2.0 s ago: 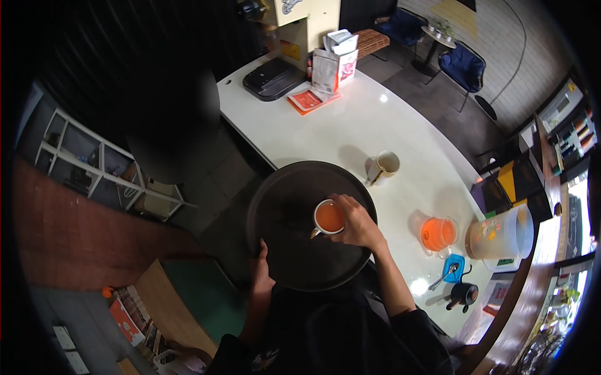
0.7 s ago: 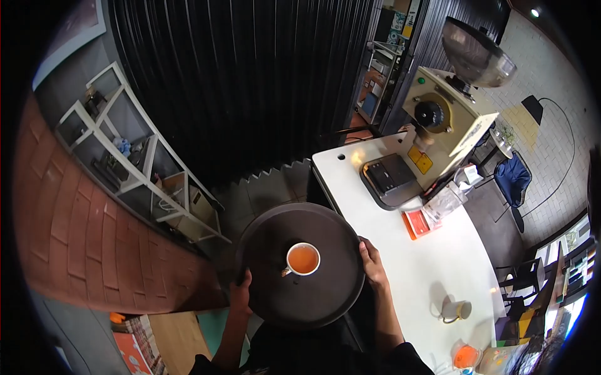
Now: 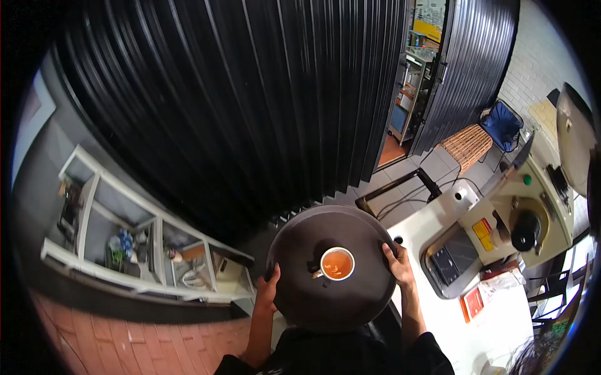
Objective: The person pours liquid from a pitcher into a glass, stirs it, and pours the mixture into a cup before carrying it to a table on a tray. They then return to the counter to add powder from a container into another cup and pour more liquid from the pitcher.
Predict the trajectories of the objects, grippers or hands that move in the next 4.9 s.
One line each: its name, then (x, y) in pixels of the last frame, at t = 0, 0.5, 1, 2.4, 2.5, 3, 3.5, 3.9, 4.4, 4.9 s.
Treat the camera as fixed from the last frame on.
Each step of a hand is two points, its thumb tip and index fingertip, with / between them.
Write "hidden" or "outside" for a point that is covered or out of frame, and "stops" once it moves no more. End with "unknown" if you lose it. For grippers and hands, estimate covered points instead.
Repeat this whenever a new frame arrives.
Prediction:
round dark brown tray: (331, 268) (342, 203) (364, 158) (458, 136) (464, 138) (492, 152) (520, 172) (535, 182) (554, 201) (563, 218)
white teacup with gold handle and orange drink: (337, 264) (346, 201) (368, 158) (461, 138) (468, 140) (494, 153) (521, 174) (536, 184) (555, 203) (565, 220)
left hand: (275, 265)/(281, 265) (297, 181)/(297, 188) (338, 128)/(340, 133) (444, 108)/(450, 116) (453, 111)/(458, 120) (486, 131)/(490, 138) (511, 150)/(515, 155) (528, 159)/(531, 167) (551, 181)/(553, 189) (562, 200)/(562, 204)
right hand: (384, 244)/(380, 247) (396, 202)/(395, 209) (407, 177)/(400, 186) (477, 163)/(471, 165) (483, 164)/(477, 167) (504, 176)/(499, 176) (532, 196)/(527, 196) (545, 206)/(541, 206) (559, 223)/(556, 222) (567, 238)/(565, 237)

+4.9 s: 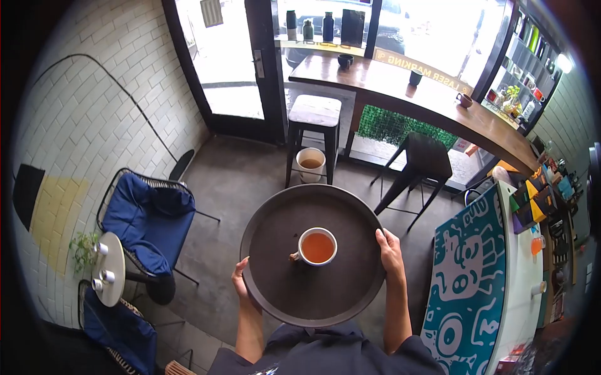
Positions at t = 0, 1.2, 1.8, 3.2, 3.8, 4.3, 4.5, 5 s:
round dark brown tray: (313, 255) (320, 120) (319, 107) (322, 106) (322, 107) (323, 106) (324, 102) (323, 111)
white teacup with gold handle and orange drink: (317, 247) (324, 117) (320, 102) (324, 99) (323, 101) (325, 101) (326, 96) (324, 105)
wide black cup: (345, 61) (345, 61) (345, 61) (357, 68) (364, 64) (345, 64) stops
left hand: (241, 260)/(252, 255) (267, 128)/(274, 126) (270, 117)/(277, 115) (280, 115)/(286, 113) (276, 111)/(283, 112) (283, 112)/(289, 111) (284, 105)/(291, 104) (285, 111)/(287, 115)
right hand: (376, 229)/(372, 239) (364, 112)/(360, 117) (356, 100)/(353, 103) (353, 77)/(361, 67) (361, 74)/(367, 67) (342, 73)/(349, 65) (340, 73)/(348, 64) (351, 78)/(359, 72)

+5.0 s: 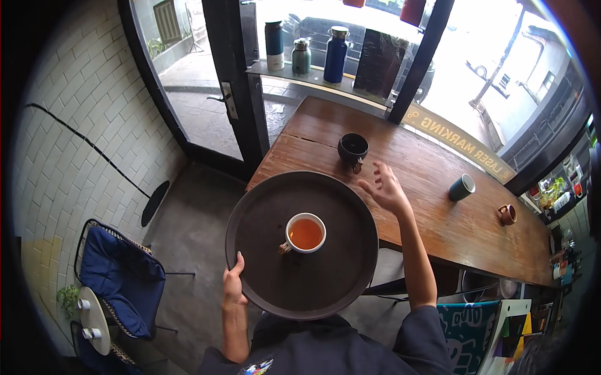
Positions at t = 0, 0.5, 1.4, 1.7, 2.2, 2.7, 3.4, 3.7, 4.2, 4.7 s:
round dark brown tray: (301, 246) (271, 259) (145, 342) (135, 346) (113, 356) outside (110, 374) (105, 372) (103, 367) (103, 359)
white teacup with gold handle and orange drink: (305, 233) (269, 255) (137, 337) (129, 344) (110, 357) outside (108, 374) (104, 373) (101, 367) (101, 360)
white coffee mug: (87, 333) (87, 333) (87, 333) (87, 333) (87, 333) (87, 333) (87, 333) (90, 335) (90, 328) (96, 315)
left hand: (239, 253)/(245, 248) (214, 288)/(221, 281) (148, 373)/(157, 370) outside/(159, 374) outside outside outside outside outside outside
right hand: (358, 184)/(375, 163) (322, 208)/(317, 197) (130, 298)/(126, 292) (110, 310)/(108, 307) (89, 328)/(89, 326) (91, 348)/(93, 346) (96, 337)/(89, 324) (98, 338)/(87, 325) (96, 332)/(88, 321) (100, 322)/(93, 309)

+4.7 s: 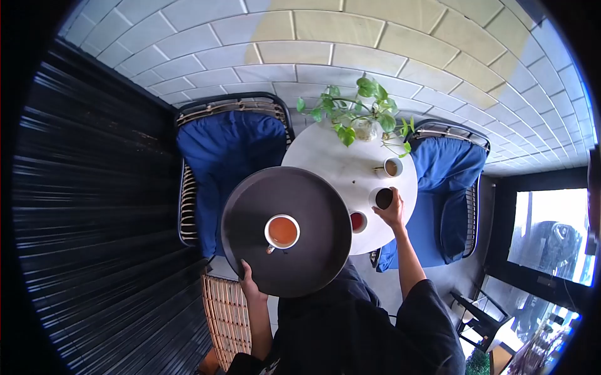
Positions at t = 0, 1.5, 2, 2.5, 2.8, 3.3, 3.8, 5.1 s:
round dark brown tray: (286, 232) (280, 240) (261, 253) (269, 253) (282, 235) (309, 216) (317, 233) (432, 343)
white teacup with gold handle and orange drink: (282, 232) (282, 229) (316, 179) stops
white coffee mug: (382, 198) (393, 202) (393, 202) (393, 202) (393, 202) (384, 202) (399, 217) (440, 343)
left hand: (243, 262)/(250, 254) (246, 271)/(251, 264) (236, 286)/(241, 281) (241, 285)/(246, 280) (245, 266)/(252, 258) (259, 240)/(268, 233) (267, 248)/(273, 242) (427, 332)/(425, 327)
right hand: (373, 208)/(388, 187) (296, 242)/(276, 212) (319, 192)/(314, 164) (316, 191)/(315, 162) (360, 198)/(367, 170) (377, 214)/(395, 190) (395, 230)/(414, 209) (434, 358)/(452, 350)

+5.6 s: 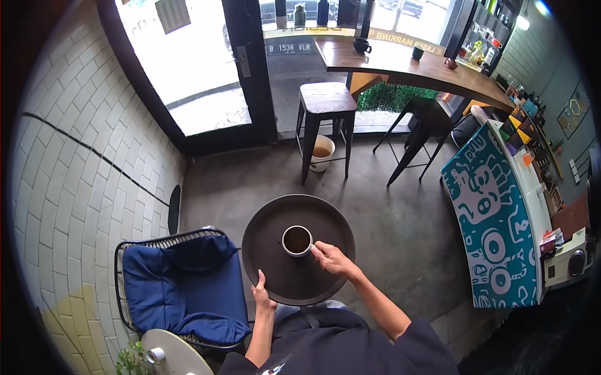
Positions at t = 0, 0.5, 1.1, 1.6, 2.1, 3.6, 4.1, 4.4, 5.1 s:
round dark brown tray: (299, 249) (295, 193) (287, 181) (306, 189) (316, 189) (317, 190) (316, 193) (309, 196) (360, 172)
white coffee mug: (298, 241) (305, 181) (336, 148) (337, 149) (340, 154) hidden (335, 148) (333, 155) (359, 169)
left hand: (260, 270)/(263, 265) (257, 203)/(259, 210) (257, 191)/(259, 199) (288, 204)/(288, 212) (298, 203)/(299, 212) (298, 205)/(298, 211) (296, 209)/(299, 213) (287, 207)/(288, 219) (329, 160)/(330, 166)
right hand: (310, 249)/(314, 254) (315, 180)/(316, 192) (338, 145)/(337, 151) (336, 145)/(336, 150) (331, 142)/(336, 142) (326, 137)/(328, 132) (333, 139)/(333, 142) (337, 151)/(337, 156) (371, 168)/(367, 177)

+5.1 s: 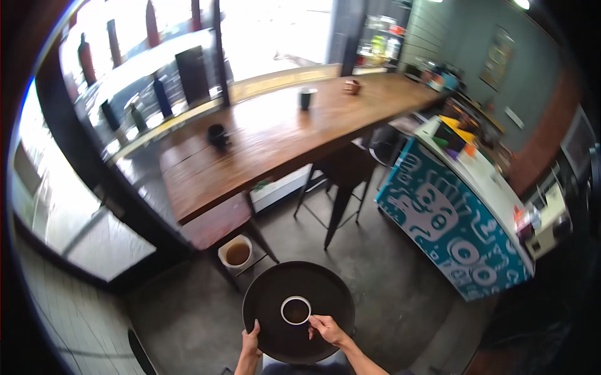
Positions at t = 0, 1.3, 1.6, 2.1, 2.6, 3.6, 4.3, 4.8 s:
round dark brown tray: (299, 312) (506, 304) (512, 316) (530, 327) (538, 309) (547, 268) (544, 236) (535, 214)
white coffee mug: (296, 310) (508, 303) (513, 315) (531, 327) (539, 309) (548, 266) (544, 235) (535, 212)
left hand: (258, 320)/(263, 317) (502, 277)/(498, 282) (517, 285)/(512, 288) (534, 300)/(529, 302) (540, 288)/(535, 289) (546, 254)/(543, 256) (539, 225)/(534, 227) (534, 211)/(530, 215)
right hand: (310, 317)/(310, 328) (514, 329)/(509, 333) (514, 342)/(508, 345) (533, 348)/(527, 352) (540, 327)/(538, 328) (553, 275)/(549, 279) (551, 242)/(549, 245) (538, 210)/(536, 212)

